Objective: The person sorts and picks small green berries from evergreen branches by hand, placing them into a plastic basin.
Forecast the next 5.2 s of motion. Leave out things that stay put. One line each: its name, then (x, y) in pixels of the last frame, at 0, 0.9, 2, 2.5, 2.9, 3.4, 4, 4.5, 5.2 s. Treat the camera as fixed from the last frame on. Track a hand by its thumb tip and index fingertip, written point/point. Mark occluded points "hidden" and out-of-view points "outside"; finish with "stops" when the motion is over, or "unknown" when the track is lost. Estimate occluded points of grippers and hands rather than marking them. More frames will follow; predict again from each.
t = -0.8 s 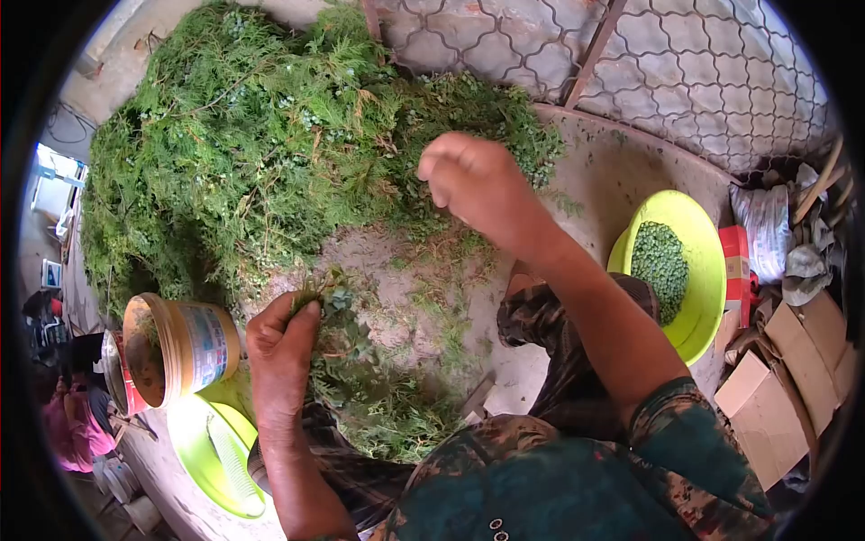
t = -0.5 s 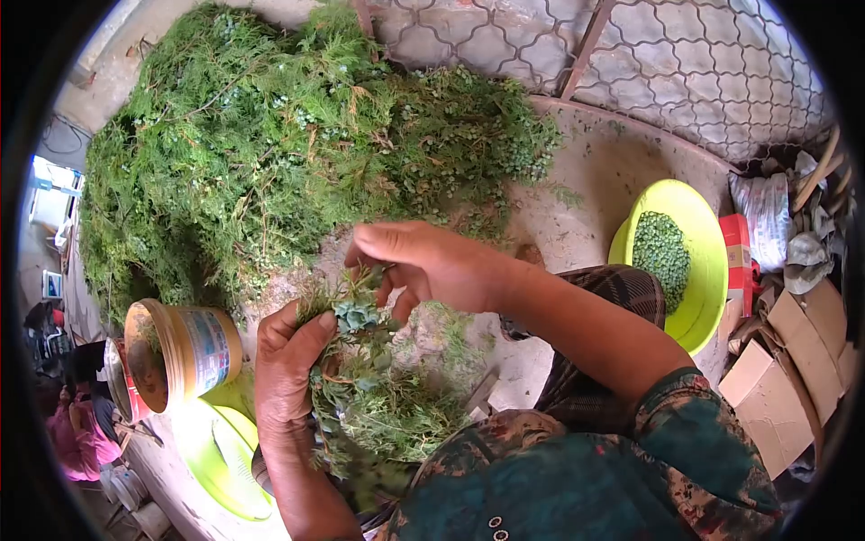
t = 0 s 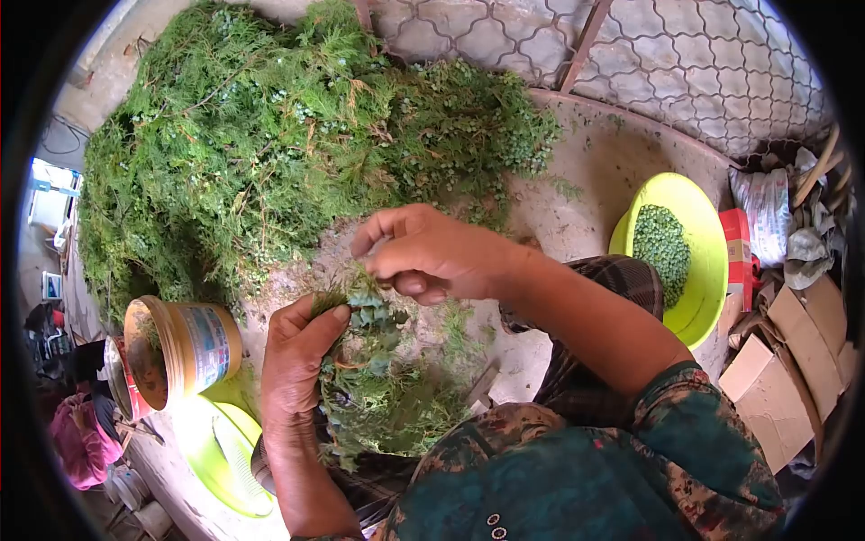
evergreen sprig with berries: (361, 352) (353, 294) (358, 384) (340, 390) (364, 355) (359, 378) (402, 350) (379, 349) (354, 376)
left hand: (346, 309)/(355, 310) (345, 304)/(341, 303) (343, 316)/(348, 308) (326, 325)/(329, 322) (349, 297)/(354, 296) (372, 344)/(369, 334) (385, 356)/(378, 337) (366, 321)/(365, 313) (326, 309)/(330, 307)
right hand: (374, 261)/(363, 260) (343, 286)/(364, 295) (370, 304)/(361, 314) (406, 196)/(405, 208) (342, 307)/(351, 317) (365, 353)/(393, 359) (405, 357)/(398, 354) (376, 316)/(389, 335) (397, 274)/(416, 297)

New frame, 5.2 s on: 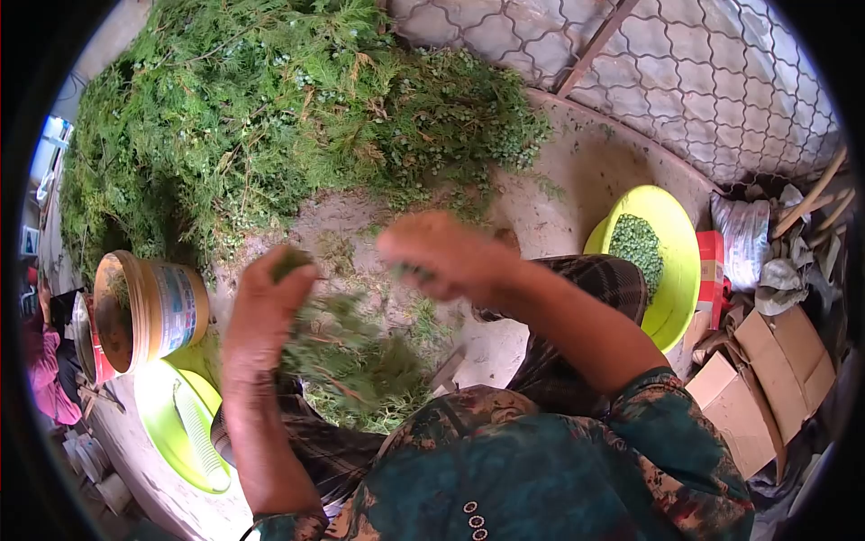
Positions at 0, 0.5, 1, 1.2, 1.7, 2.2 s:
evergreen sprig with berries: (331, 338) (336, 315) (384, 327) (382, 309) (313, 324) (367, 335)
left hand: (311, 266)/(314, 265) (308, 252)/(309, 245) (383, 286)/(369, 263) (391, 288)/(388, 290) (332, 270)/(324, 270) (347, 248)/(348, 251)
right hand: (391, 234)/(404, 261) (672, 254)/(683, 241) (411, 317)/(393, 284) (413, 305)/(415, 278) (494, 191)/(491, 179) (400, 277)/(381, 269)

